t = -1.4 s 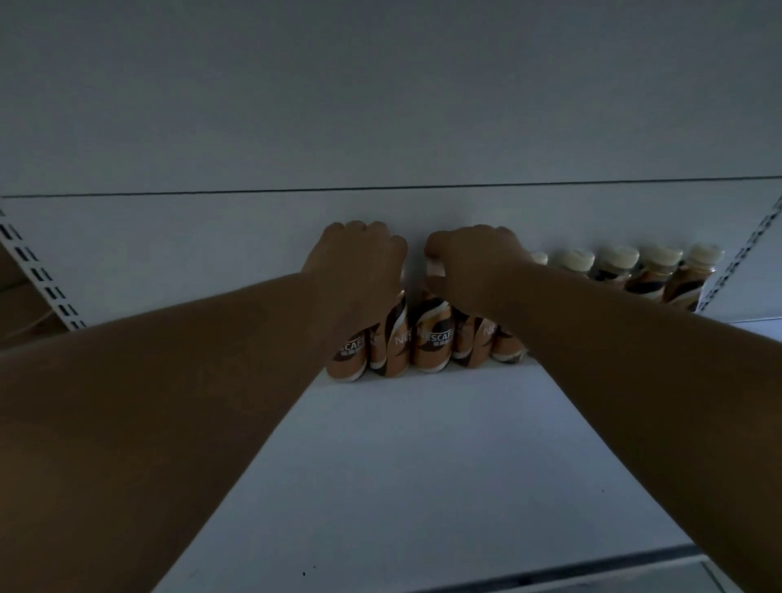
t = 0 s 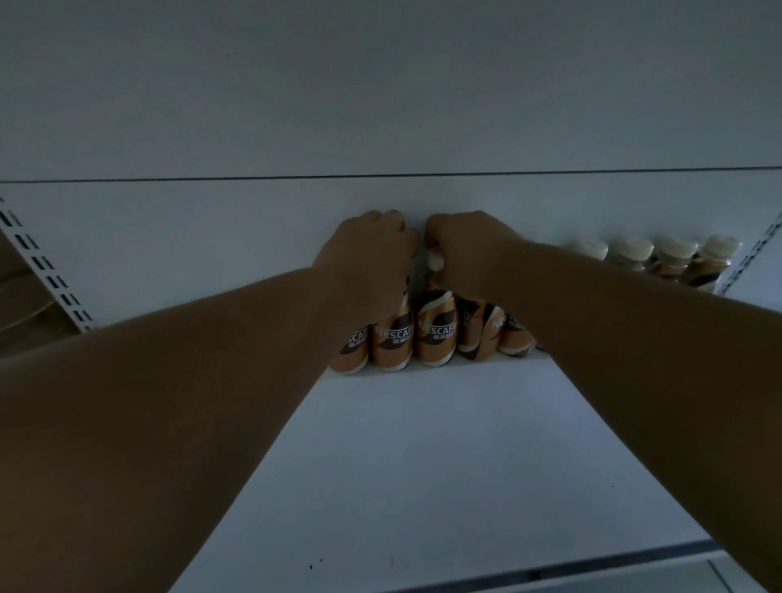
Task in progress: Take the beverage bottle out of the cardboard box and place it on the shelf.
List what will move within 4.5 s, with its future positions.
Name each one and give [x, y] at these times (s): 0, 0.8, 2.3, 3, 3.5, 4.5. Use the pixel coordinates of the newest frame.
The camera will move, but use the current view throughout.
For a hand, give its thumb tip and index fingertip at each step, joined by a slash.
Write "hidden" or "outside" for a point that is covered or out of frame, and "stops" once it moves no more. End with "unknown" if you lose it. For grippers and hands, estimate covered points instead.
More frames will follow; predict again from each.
Nescafe coffee bottle: [392, 325] [426, 340] [426, 340] [426, 340] hidden hidden
Nescafe coffee bottle: [435, 318] [443, 318] [458, 338] stops
Nescafe coffee bottle: [480, 323] [487, 309] [481, 316] [490, 336] stops
Nescafe coffee bottle: [518, 334] [518, 334] [525, 309] [539, 327] stops
Nescafe coffee bottle: [586, 254] [586, 254] [586, 254] [586, 254] [596, 306] [588, 308]
Nescafe coffee bottle: [626, 262] [626, 262] [626, 262] [626, 262] [627, 303] [618, 303]
left hand: [403, 269]/[414, 244] [460, 264]/[457, 251] [501, 263]/[482, 243] [522, 248]/[517, 231] [601, 252]/[612, 238] [600, 262]/[598, 250]
right hand: [427, 270]/[429, 243] [493, 256]/[486, 249] [535, 262]/[518, 245] [568, 245]/[564, 220] [623, 256]/[624, 235] [609, 264]/[614, 245]

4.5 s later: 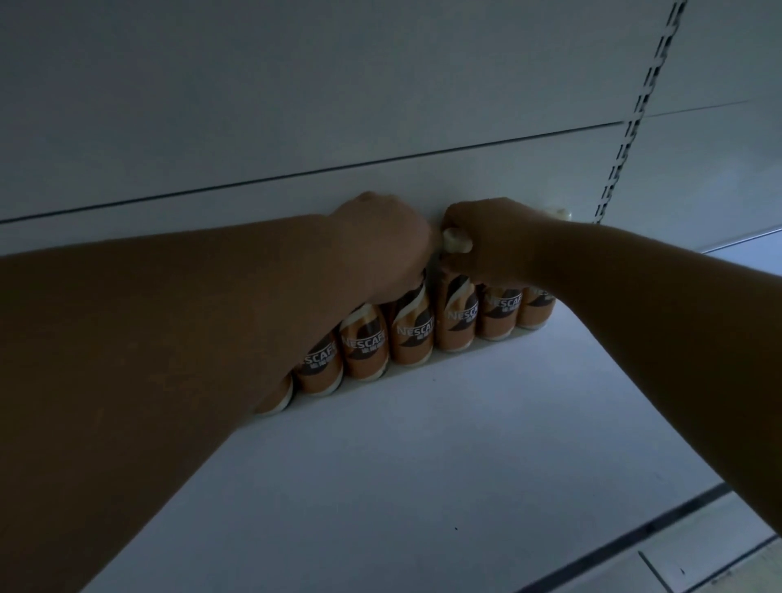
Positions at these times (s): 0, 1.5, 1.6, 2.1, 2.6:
Nescafe coffee bottle: [411, 319] [424, 329] stops
Nescafe coffee bottle: [500, 304] [508, 288] [510, 288] [503, 294] [504, 294]
Nescafe coffee bottle: [538, 301] [538, 301] [538, 301] [538, 278] [534, 279]
left hand: [421, 262]/[423, 247] [493, 241]/[480, 220] [514, 227]/[502, 203] [515, 228]/[508, 220] [523, 227]/[515, 212]
right hand: [438, 260]/[445, 237] [501, 227]/[499, 199] [532, 209]/[524, 186] [537, 230]/[537, 206] [544, 233]/[545, 201]

